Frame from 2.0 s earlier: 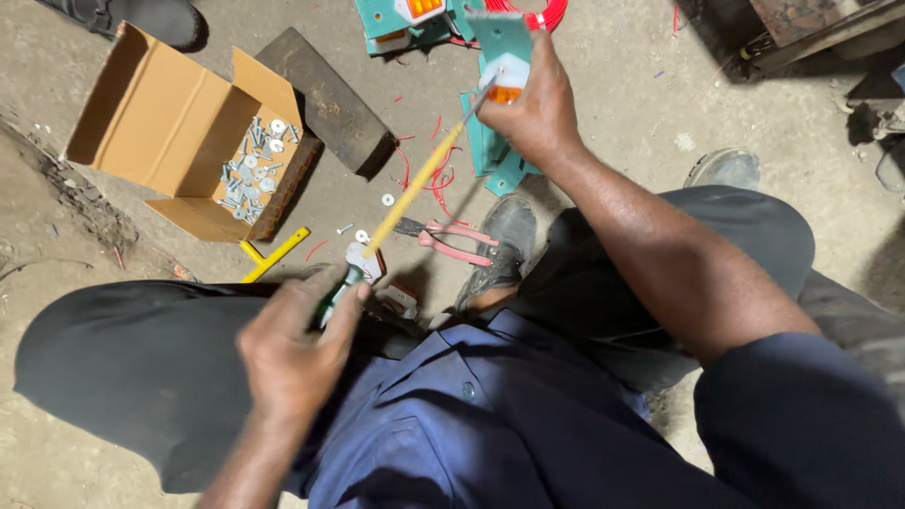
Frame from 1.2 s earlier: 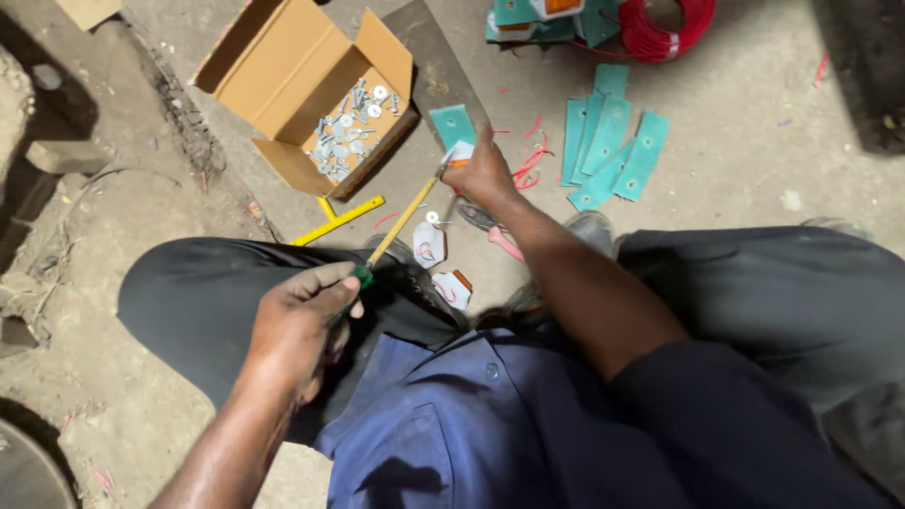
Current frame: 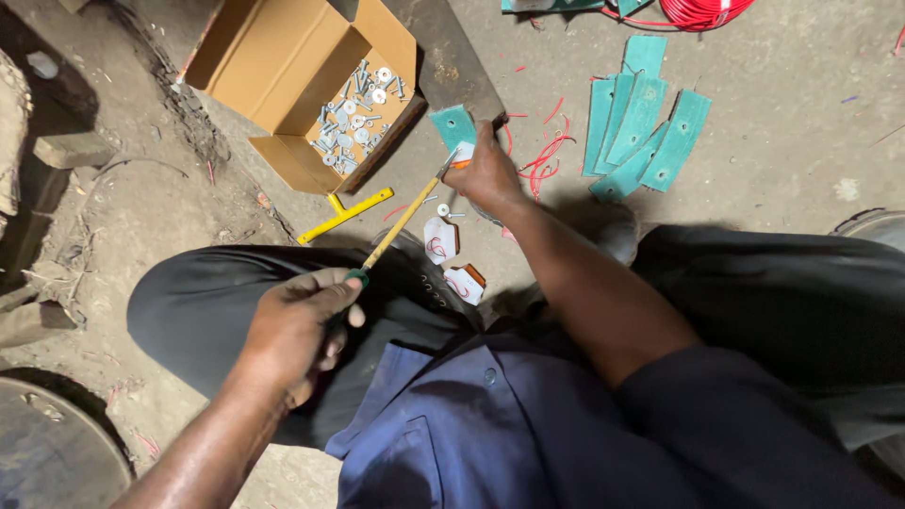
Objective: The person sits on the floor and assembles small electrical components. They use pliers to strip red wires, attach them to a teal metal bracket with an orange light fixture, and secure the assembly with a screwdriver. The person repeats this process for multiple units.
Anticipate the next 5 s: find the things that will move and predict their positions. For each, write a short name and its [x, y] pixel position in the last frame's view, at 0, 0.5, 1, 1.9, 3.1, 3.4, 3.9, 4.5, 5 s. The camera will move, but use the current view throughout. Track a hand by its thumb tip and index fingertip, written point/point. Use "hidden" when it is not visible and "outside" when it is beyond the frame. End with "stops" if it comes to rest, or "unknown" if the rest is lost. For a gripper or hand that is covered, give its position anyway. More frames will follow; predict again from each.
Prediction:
screwdriver with green handle and yellow shaft: [385, 243] [384, 241] [378, 241] [368, 226] [366, 230] [367, 225] [374, 239] [382, 245] [367, 240]
left hand: [349, 281]/[349, 257] [343, 264]/[335, 252] [353, 265]/[347, 254] [329, 291]/[340, 254] [324, 268]/[317, 238] [336, 283]/[342, 246] [343, 276]/[341, 242] [349, 281]/[345, 259] [321, 268]/[313, 247]

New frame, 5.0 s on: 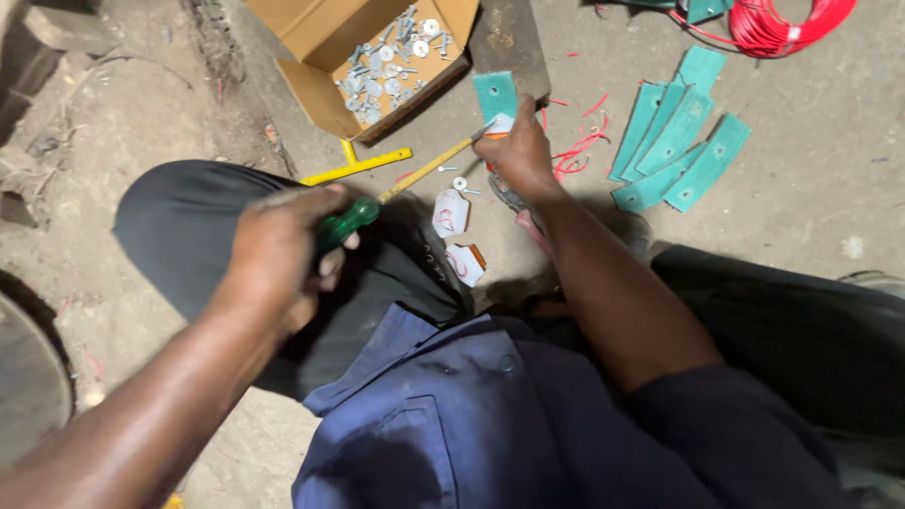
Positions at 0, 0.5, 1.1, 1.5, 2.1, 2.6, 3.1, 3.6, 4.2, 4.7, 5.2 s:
screwdriver with green handle and yellow shaft: [397, 188] [383, 162] [388, 182] [396, 208] [391, 197] [381, 176] [392, 226] [411, 230] [408, 200] [408, 235] [403, 212]
teal bracket with orange light fixture: [501, 122] [498, 121] [496, 123] [494, 125] [494, 127] [495, 124] [492, 143] [495, 137] stops
left hand: [346, 206]/[339, 183] [344, 214]/[354, 185] [340, 231]/[341, 206] [352, 239]/[351, 231] [331, 219]/[331, 215] [340, 226]/[332, 209] [343, 242]/[356, 247] [367, 265]/[383, 264] [355, 270]/[370, 239] [384, 270]/[387, 255] [360, 257]/[367, 237]
right hand: [480, 141]/[516, 103] [478, 139]/[521, 96] [475, 143]/[517, 99] [471, 142]/[510, 107] [474, 143]/[509, 107] [475, 143]/[512, 107] [476, 162]/[504, 116] [469, 152]/[511, 113] stops

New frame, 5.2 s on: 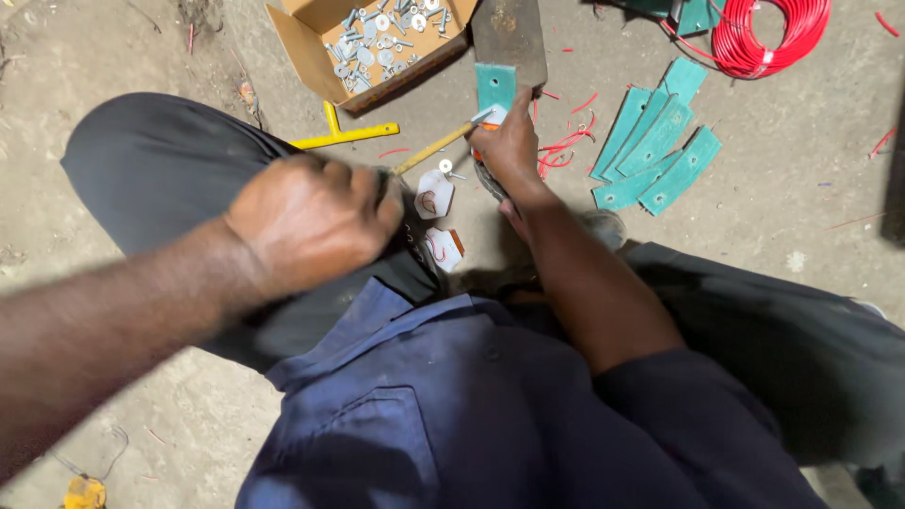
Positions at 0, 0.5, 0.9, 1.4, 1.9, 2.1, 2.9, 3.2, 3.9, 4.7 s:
screwdriver with green handle and yellow shaft: [410, 163] [406, 168] [401, 182] [404, 174] [391, 136] [435, 53] [347, 5] [318, 9] [347, 13] [448, 93]
teal bracket with orange light fixture: [493, 115] [493, 114] [493, 114] [493, 114] [508, 133] [487, 149] [462, 107] [445, 80] [456, 98] [529, 143]
left hand: [362, 204]/[370, 184] [384, 197]/[383, 185] [384, 226]/[388, 197] [361, 227]/[383, 186] [358, 218]/[331, 171] [424, 137]/[382, 106] [402, 103]/[402, 94] [389, 105]/[391, 95] [411, 126]/[396, 106] [430, 187]/[405, 172]
right hand: [470, 125]/[512, 93] [468, 127]/[511, 94] [466, 126]/[509, 93] [473, 128]/[516, 90] [489, 137]/[508, 104] [468, 173]/[480, 110] [565, 98]/[515, 98] [488, 131]/[473, 124] [568, 78]/[562, 55] [519, 108]/[552, 98]

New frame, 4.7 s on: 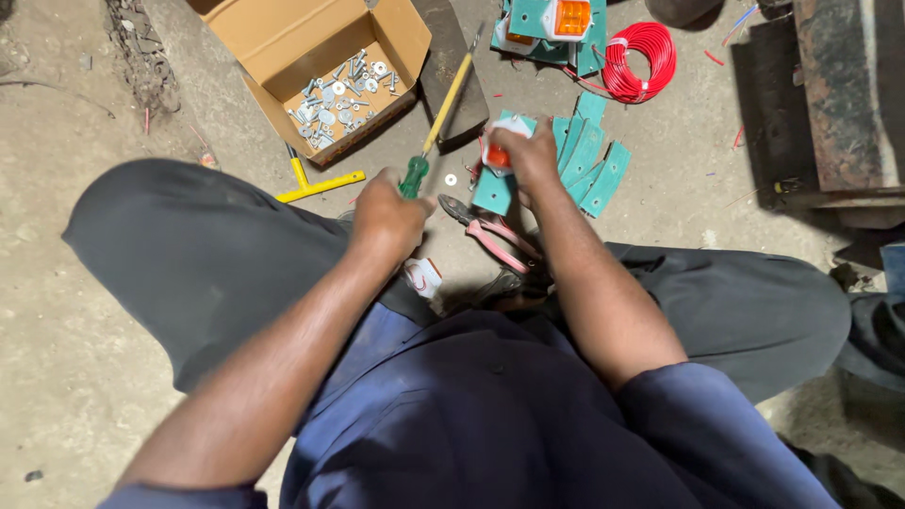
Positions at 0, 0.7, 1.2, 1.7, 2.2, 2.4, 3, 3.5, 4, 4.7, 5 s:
screwdriver with green handle and yellow shaft: [440, 117] [401, 191] [399, 192] [402, 191] [398, 182] [395, 184] [395, 178] [382, 190] [388, 188] [405, 181] [410, 173]
teal bracket with orange light fixture: [502, 158] [460, 132] [459, 140] [460, 141] [459, 138] [459, 137] [459, 136] [441, 157] stops
left hand: [432, 199]/[408, 190] [383, 255]/[369, 229] [380, 253]/[372, 236] [381, 244]/[371, 227] [367, 232]/[372, 235] [350, 210]/[364, 239] [367, 206]/[359, 198] [332, 207]/[341, 222] [343, 209]/[350, 219] [386, 199]/[371, 196] [391, 220]/[384, 189]
right hand: [491, 130]/[513, 121] [442, 136]/[469, 105] [434, 134]/[445, 111] [435, 132]/[445, 118] [437, 132]/[445, 119] [435, 132]/[447, 122] [438, 132]/[447, 122] [420, 158]/[460, 117] [419, 155]/[457, 131] stops

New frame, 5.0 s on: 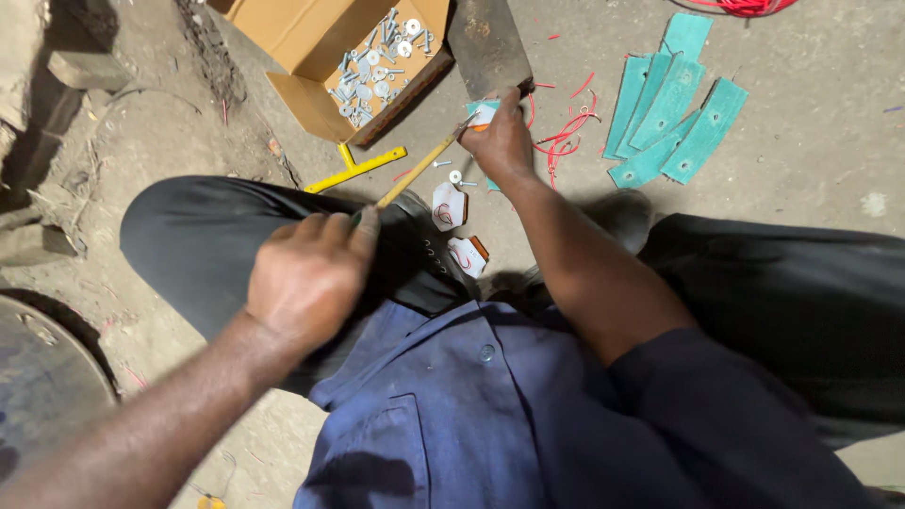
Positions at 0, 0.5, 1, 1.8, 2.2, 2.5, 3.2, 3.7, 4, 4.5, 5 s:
screwdriver with green handle and yellow shaft: [393, 194] [389, 200] [394, 194] [379, 184] [382, 197] [381, 193] [375, 195] [381, 195] [379, 192] [384, 194] [374, 188]
left hand: [374, 247]/[364, 216] [372, 244]/[365, 215] [373, 242]/[366, 208] [333, 244]/[346, 199] [354, 240]/[348, 203] [347, 240]/[343, 199] [338, 234]/[341, 211] [345, 225]/[339, 204] [341, 215]/[335, 192] [349, 231]/[343, 201] [337, 216]/[326, 188]

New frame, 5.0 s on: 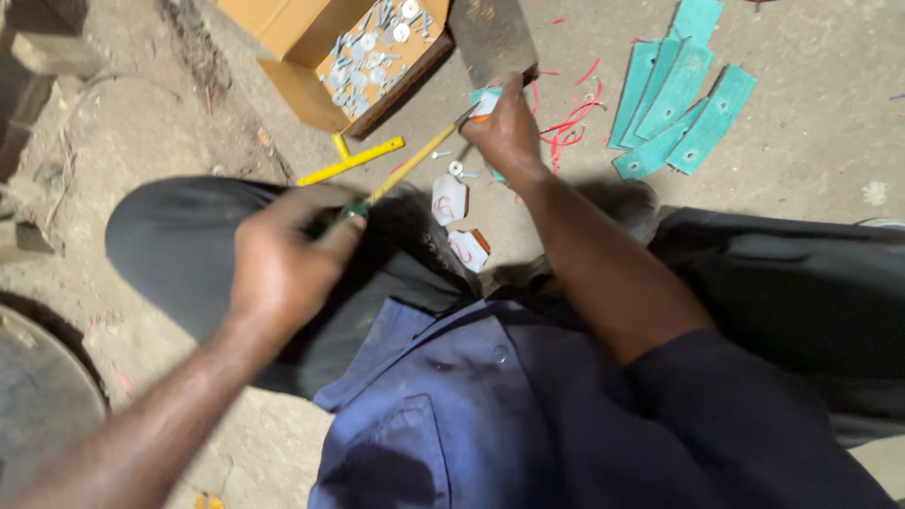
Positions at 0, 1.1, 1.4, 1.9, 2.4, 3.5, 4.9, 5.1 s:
screwdriver with green handle and yellow shaft: [386, 185] [413, 187] [437, 191] [481, 199] [508, 192] [538, 214] [557, 209] [561, 198]
teal bracket with orange light fixture: [485, 115] [493, 133] [481, 161] [467, 170] [484, 138] [487, 109] [468, 124] [469, 122]
left hand: [349, 216]/[336, 186] [395, 212]/[366, 174] [432, 168]/[388, 113] [475, 36]/[455, 7] [495, 137]/[468, 98] [499, 124]/[465, 87] [484, 118]/[474, 88] [487, 117]/[474, 88]
right hand: [464, 117]/[504, 81] [475, 118]/[516, 74] [485, 125]/[486, 119] [537, 230]/[521, 186] [569, 256]/[572, 219] [596, 302]/[598, 263] [598, 257]/[591, 240] [607, 246]/[612, 214]

